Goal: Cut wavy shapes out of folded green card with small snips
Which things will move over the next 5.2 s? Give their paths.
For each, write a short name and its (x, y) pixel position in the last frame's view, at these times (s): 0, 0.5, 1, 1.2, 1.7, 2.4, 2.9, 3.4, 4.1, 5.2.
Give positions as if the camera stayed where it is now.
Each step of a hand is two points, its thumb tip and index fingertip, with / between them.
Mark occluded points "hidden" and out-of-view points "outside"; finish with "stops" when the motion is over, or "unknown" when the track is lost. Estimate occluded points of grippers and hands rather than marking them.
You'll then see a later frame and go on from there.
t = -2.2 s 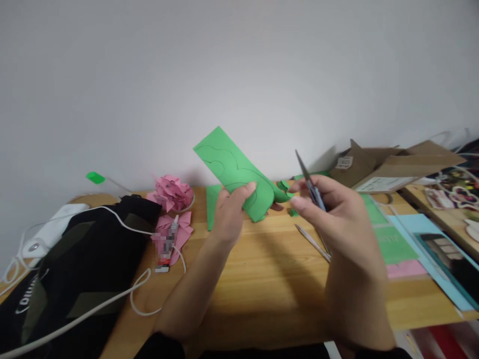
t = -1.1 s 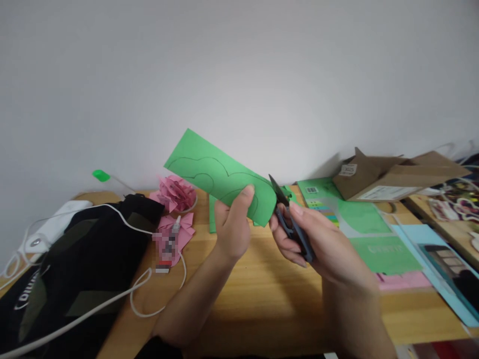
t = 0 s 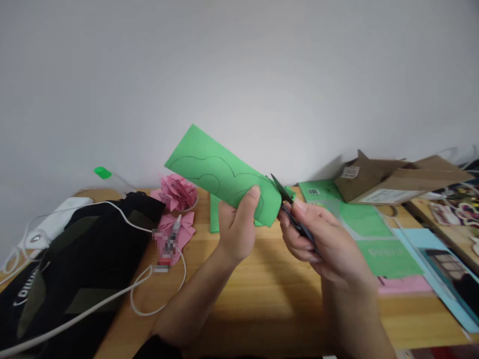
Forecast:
folded green card with wavy outlines: (224, 175) (223, 177) (223, 176) (224, 175) (226, 172) (229, 172) (228, 172) (233, 173) stops
left hand: (258, 183)/(262, 204) (259, 182)/(266, 195) (258, 184)/(265, 197) (259, 183)/(263, 201) (259, 186)/(258, 208) (262, 187)/(258, 211) (261, 188)/(258, 210) (263, 189)/(258, 210) (264, 190)/(254, 213) (264, 191)/(255, 215)
right hand: (289, 200)/(286, 226) (289, 198)/(290, 227) (288, 198)/(294, 229) (290, 199)/(292, 229) (294, 201)/(296, 230) (294, 202)/(301, 232) (295, 202)/(302, 234) (297, 205)/(303, 235) (296, 205)/(305, 236) (295, 205)/(310, 237)

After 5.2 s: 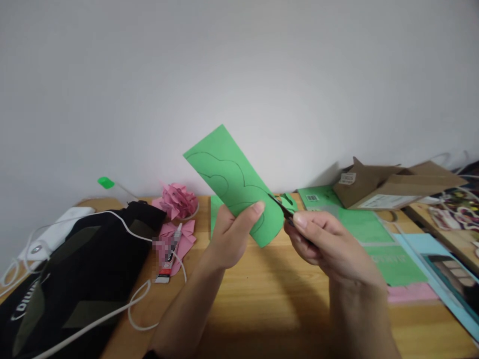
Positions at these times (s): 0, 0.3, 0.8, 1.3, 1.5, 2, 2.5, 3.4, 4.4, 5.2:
folded green card with wavy outlines: (234, 183) (236, 185) (254, 190) (277, 205) (278, 207) (276, 214) (278, 210) (269, 199) (249, 187) (250, 189)
small snips with blue handles: (292, 217) (293, 218) (316, 197) (310, 205) (311, 206) (310, 217) (312, 206) (311, 213) (299, 225) (295, 216)
left hand: (263, 200)/(255, 223) (263, 200)/(254, 222) (271, 206)/(272, 213) (291, 227)/(293, 233) (290, 229)/(294, 233) (290, 217)/(291, 233) (296, 220)/(295, 230) (285, 211)/(288, 216) (268, 197)/(274, 213) (271, 201)/(274, 216)
right hand: (293, 213)/(308, 244) (295, 213)/(309, 244) (304, 203)/(298, 213) (289, 217)/(307, 236) (287, 219)/(312, 232) (285, 225)/(313, 237) (287, 223)/(309, 233) (293, 225)/(298, 231) (297, 212)/(299, 247) (295, 207)/(310, 244)

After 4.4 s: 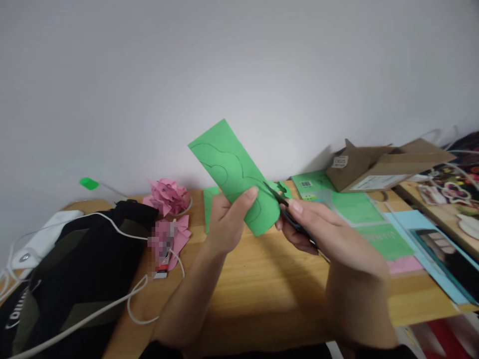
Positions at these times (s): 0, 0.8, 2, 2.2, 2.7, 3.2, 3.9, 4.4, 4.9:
folded green card with wavy outlines: (235, 177) (237, 178) (237, 181) (237, 181) (237, 182) (240, 184) stops
small snips with blue handles: (288, 212) (283, 204) (284, 205) (284, 205) stops
left hand: (256, 186)/(263, 202) (258, 189)/(263, 205) (259, 192)/(268, 206) (260, 191)/(271, 204) (261, 192)/(268, 206) (261, 194)/(267, 203) (260, 197)/(264, 214) (259, 200)/(263, 211) (258, 199)/(255, 217)
right hand: (285, 199)/(289, 234) (282, 194)/(300, 230) (282, 198)/(301, 232) (283, 197)/(301, 232) (283, 198)/(301, 230) (286, 201)/(307, 235) (283, 203)/(306, 233) (285, 208)/(308, 238) (280, 203)/(304, 234)

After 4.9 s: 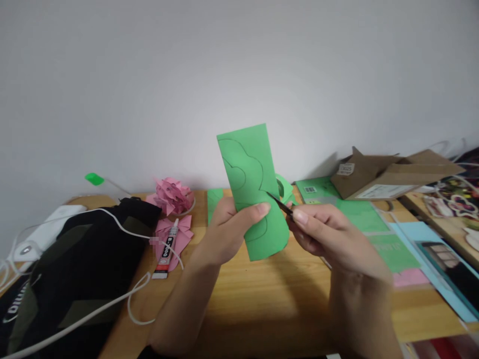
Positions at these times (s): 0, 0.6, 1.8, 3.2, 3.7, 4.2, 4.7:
folded green card with wavy outlines: (253, 190) (248, 186) (279, 206) (248, 186) (247, 187) (245, 185) (270, 197)
small snips with blue handles: (291, 213) (301, 215) (314, 193) (297, 214) (302, 214) (297, 221) (300, 217)
left hand: (268, 203)/(264, 222) (265, 198)/(263, 212) (289, 214)/(278, 233) (256, 182)/(256, 192) (253, 181)/(256, 202) (254, 181)/(263, 190) (277, 200)/(274, 229)
right hand: (291, 209)/(314, 241) (307, 209)/(324, 242) (289, 206)/(309, 219) (304, 208)/(305, 239) (306, 204)/(323, 244) (300, 212)/(293, 243) (303, 209)/(316, 252)

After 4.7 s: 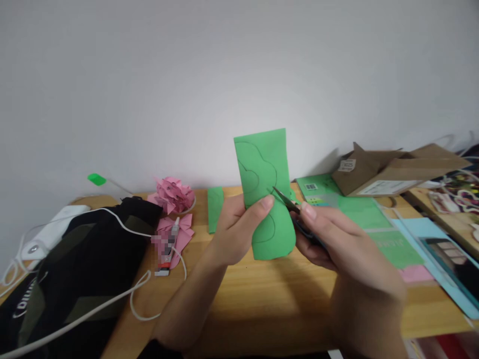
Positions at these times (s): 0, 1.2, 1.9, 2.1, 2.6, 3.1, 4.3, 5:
folded green card with wavy outlines: (266, 193) (270, 196) (270, 198) (270, 198) (272, 201) (271, 202) (271, 205) (258, 195)
small snips with blue handles: (296, 213) (293, 211) (291, 213) (290, 213) (290, 217) (289, 217) (289, 218) (313, 212)
left hand: (273, 196)/(271, 225) (283, 201)/(274, 231) (278, 203)/(270, 233) (279, 203)/(267, 234) (280, 208)/(266, 233) (276, 211)/(252, 237) (277, 212)/(254, 242) (268, 197)/(267, 214)
right hand: (299, 205)/(313, 248) (296, 205)/(307, 244) (291, 207)/(312, 245) (291, 207)/(316, 245) (290, 212)/(317, 246) (289, 216)/(321, 245) (290, 214)/(318, 243) (318, 199)/(322, 237)

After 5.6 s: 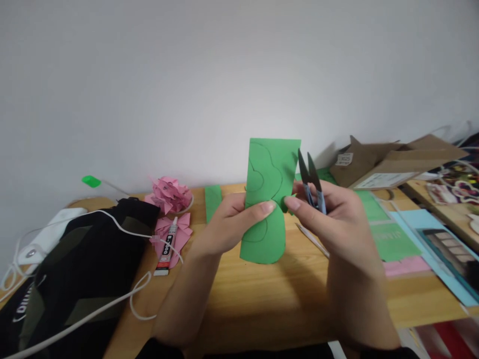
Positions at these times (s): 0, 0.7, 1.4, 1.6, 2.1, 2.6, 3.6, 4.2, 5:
folded green card with wavy outlines: (269, 199) (271, 200) (268, 199) (266, 205) (269, 211) (260, 197) (248, 188) (260, 193) (262, 195)
small snips with blue handles: (313, 185) (316, 192) (302, 184) (297, 188) (299, 191) (313, 180) (286, 203) (278, 189) (278, 192)
left hand: (278, 202)/(270, 223) (283, 205)/(271, 228) (269, 197)/(258, 220) (266, 193)/(261, 214) (265, 197)/(251, 223) (260, 179)/(255, 193) (245, 167)/(245, 187) (248, 180)/(251, 210) (254, 182)/(246, 214)
right hand: (282, 197)/(294, 205) (285, 201)/(295, 215) (281, 195)/(298, 211) (278, 197)/(296, 211) (278, 201)/(300, 214) (285, 192)/(285, 187) (284, 191)/(294, 228) (280, 190)/(287, 232) (280, 192)/(286, 230)

